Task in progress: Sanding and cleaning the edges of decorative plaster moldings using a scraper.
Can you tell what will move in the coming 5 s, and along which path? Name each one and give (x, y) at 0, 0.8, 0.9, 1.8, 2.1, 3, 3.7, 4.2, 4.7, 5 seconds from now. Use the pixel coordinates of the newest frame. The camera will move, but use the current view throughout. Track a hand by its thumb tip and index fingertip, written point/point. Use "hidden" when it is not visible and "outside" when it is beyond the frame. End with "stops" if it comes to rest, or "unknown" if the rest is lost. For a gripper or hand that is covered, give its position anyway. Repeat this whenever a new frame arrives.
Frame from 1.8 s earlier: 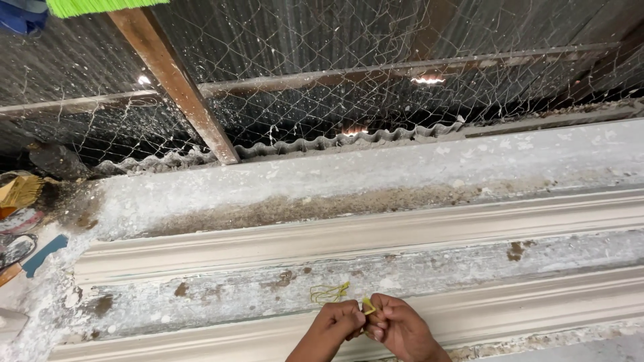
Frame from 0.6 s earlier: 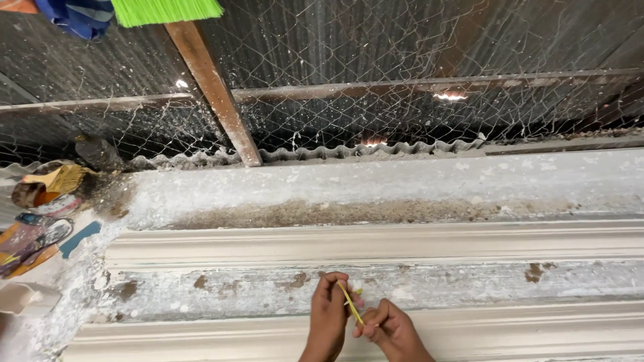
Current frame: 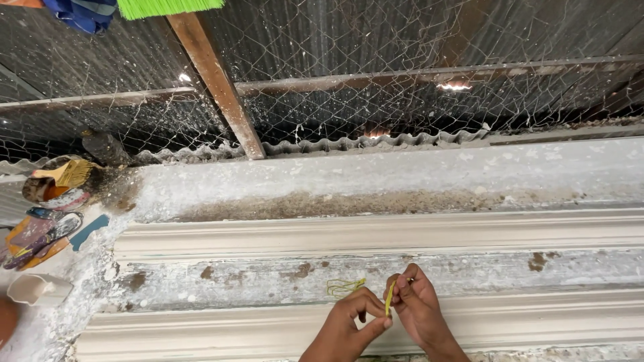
yellow string bundle: (389, 299) (371, 330) (368, 324) (338, 279) (337, 279) (313, 263) (424, 222) (535, 87) outside outside
left hand: (391, 327)/(385, 326) (369, 349)/(375, 358) (365, 349)/(365, 354) (325, 279)/(329, 266) (329, 283)/(330, 277) (315, 266)/(317, 250) (418, 216)/(416, 203) (523, 78)/(526, 60) outside outside
right hand: (402, 281)/(404, 283) (385, 316)/(387, 319) (381, 314)/(383, 317) (349, 278)/(352, 277) (349, 277)/(352, 276) (319, 275)/(321, 243) (419, 239)/(418, 238) (513, 116)/(503, 127) outside outside

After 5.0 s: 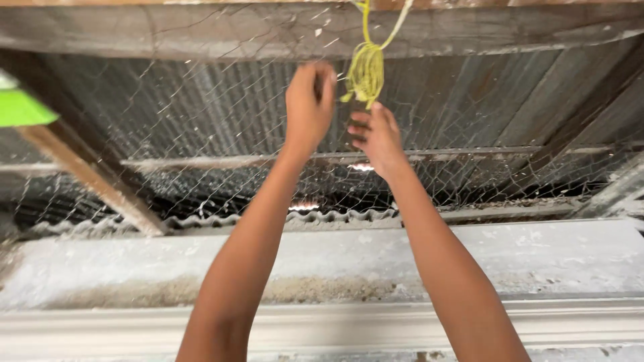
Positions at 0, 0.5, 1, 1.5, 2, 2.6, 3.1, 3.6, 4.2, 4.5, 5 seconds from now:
left hand: (332, 76)/(328, 70) outside outside outside outside outside outside outside outside outside outside
right hand: (374, 105)/(364, 106) outside outside outside outside outside outside outside outside outside outside

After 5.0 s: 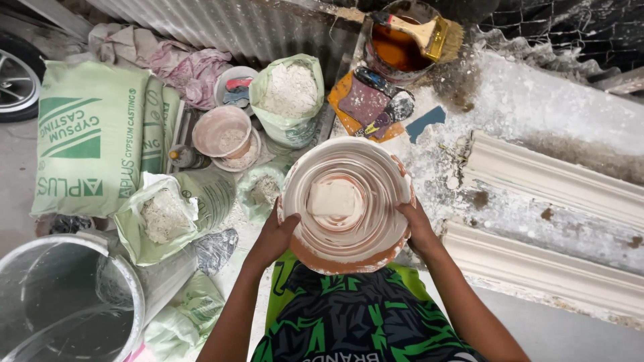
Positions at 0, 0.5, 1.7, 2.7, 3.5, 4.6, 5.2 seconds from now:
plaster-coated orange bucket: (346, 205) (333, 206) (285, 82) (309, 85) stops
purple-handled metal scraper: (389, 113) (389, 113) (389, 113) (315, 174) (312, 170) (457, 259) (505, 228)
left hand: (297, 215)/(289, 193) (285, 224)/(281, 206) (273, 114)/(256, 112) (323, 189)/(310, 174) (317, 177)/(298, 167) (428, 256)/(432, 241) (470, 232)/(470, 228)
right hand: (399, 204)/(394, 189) (393, 191)/(386, 176) (368, 190)/(370, 173) (324, 185)/(333, 179) (331, 181)/(319, 171) (465, 273)/(458, 250) (513, 235)/(497, 223)

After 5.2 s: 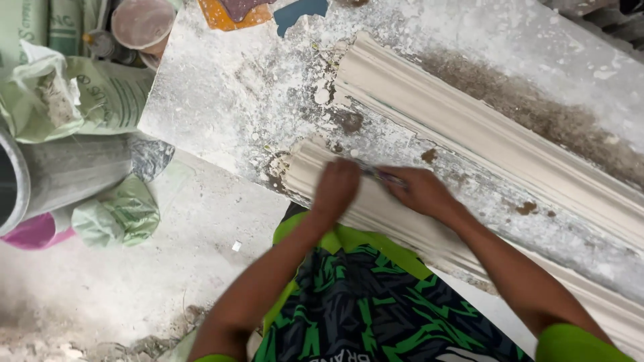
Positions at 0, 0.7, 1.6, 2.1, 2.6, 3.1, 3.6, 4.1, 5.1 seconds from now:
purple-handled metal scraper: (376, 174) (341, 163) (321, 162) (345, 136) (340, 142) (413, 185) (564, 252) (598, 270) (605, 274)
left hand: (350, 178)/(351, 173) (318, 167)/(319, 159) (289, 166)/(293, 159) (327, 155)/(331, 150) (317, 116)/(340, 126) (398, 171)/(406, 167) (555, 246)/(559, 239) (604, 271)/(606, 261) (625, 285)/(616, 271)
right hand: (386, 185)/(377, 170) (351, 175)/(344, 158) (326, 175)/(323, 159) (354, 206)/(367, 181) (434, 242)/(477, 264) (428, 241)/(472, 260) (437, 252)/(475, 257) (597, 309)/(626, 324) outside

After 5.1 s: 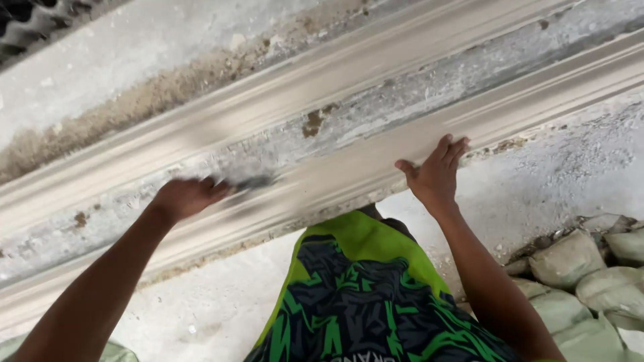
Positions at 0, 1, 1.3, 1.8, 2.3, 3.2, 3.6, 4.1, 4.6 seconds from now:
purple-handled metal scraper: (249, 184) (271, 195) (300, 183) (355, 162) (408, 138) (608, 40) (608, 34) outside (610, 36)
left hand: (218, 200)/(224, 187) (232, 207)/(249, 190) (260, 195)/(275, 180) (321, 172)/(331, 160) (380, 146)/(385, 134) (579, 49)/(579, 36) (570, 41)/(582, 32) outside (603, 58)/(595, 37)
right hand: (396, 165)/(452, 137) (418, 168)/(474, 139) (418, 167)/(474, 138) (412, 172)/(467, 143) (418, 170)/(473, 143) outside (643, 52)/outside (631, 59)/outside (642, 46)/outside

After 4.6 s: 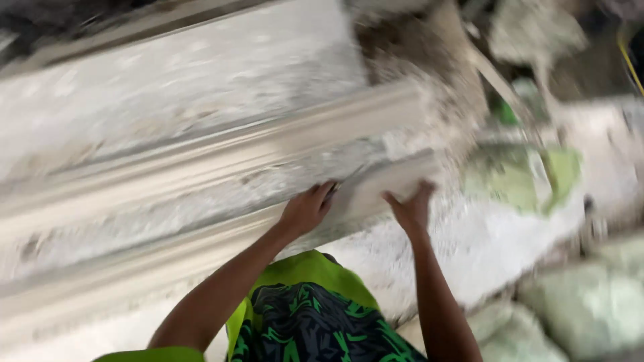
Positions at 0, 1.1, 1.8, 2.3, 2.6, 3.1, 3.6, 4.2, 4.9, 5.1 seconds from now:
purple-handled metal scraper: (340, 184) outside outside outside outside outside outside outside outside outside
left hand: (331, 201)/(332, 181) outside outside outside outside outside outside outside outside outside
right hand: (384, 195)/(428, 180) outside outside outside outside outside outside outside outside/(54, 344) outside/(102, 349)

